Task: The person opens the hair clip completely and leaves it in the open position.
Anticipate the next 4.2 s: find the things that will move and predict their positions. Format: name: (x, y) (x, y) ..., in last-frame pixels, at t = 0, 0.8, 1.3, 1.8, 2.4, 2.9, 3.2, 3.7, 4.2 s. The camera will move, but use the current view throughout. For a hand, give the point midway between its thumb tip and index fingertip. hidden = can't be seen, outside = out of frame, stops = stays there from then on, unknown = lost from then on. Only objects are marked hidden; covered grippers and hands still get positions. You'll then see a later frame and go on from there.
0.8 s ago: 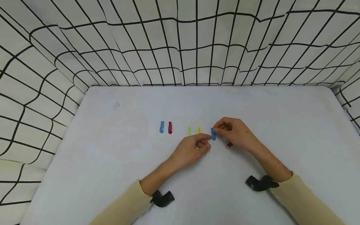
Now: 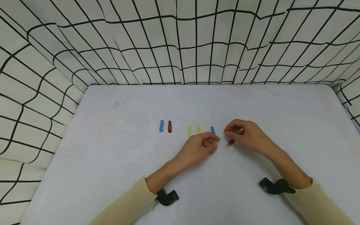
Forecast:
red snap hair clip: (231, 142) (231, 143) (229, 142) (228, 142) (226, 142) (224, 144) (224, 143) (223, 142) (223, 140)
right hand: (219, 134) (224, 143) (223, 143) (222, 144) (223, 142) (220, 145) (220, 145) (220, 143) (221, 140)

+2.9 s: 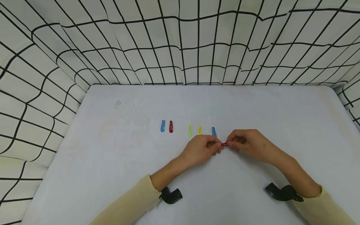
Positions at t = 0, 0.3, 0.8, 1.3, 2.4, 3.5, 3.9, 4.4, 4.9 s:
red snap hair clip: (225, 144) (225, 144) (224, 142) (225, 140) (224, 142) (224, 139) (223, 143) (225, 141) (229, 136)
left hand: (214, 146) (213, 146) (212, 144) (213, 141) (212, 142) (211, 141) (212, 142) (212, 140) (211, 139)
right hand: (221, 145) (222, 145) (221, 143) (222, 141) (221, 142) (218, 141) (216, 144) (219, 142) (222, 137)

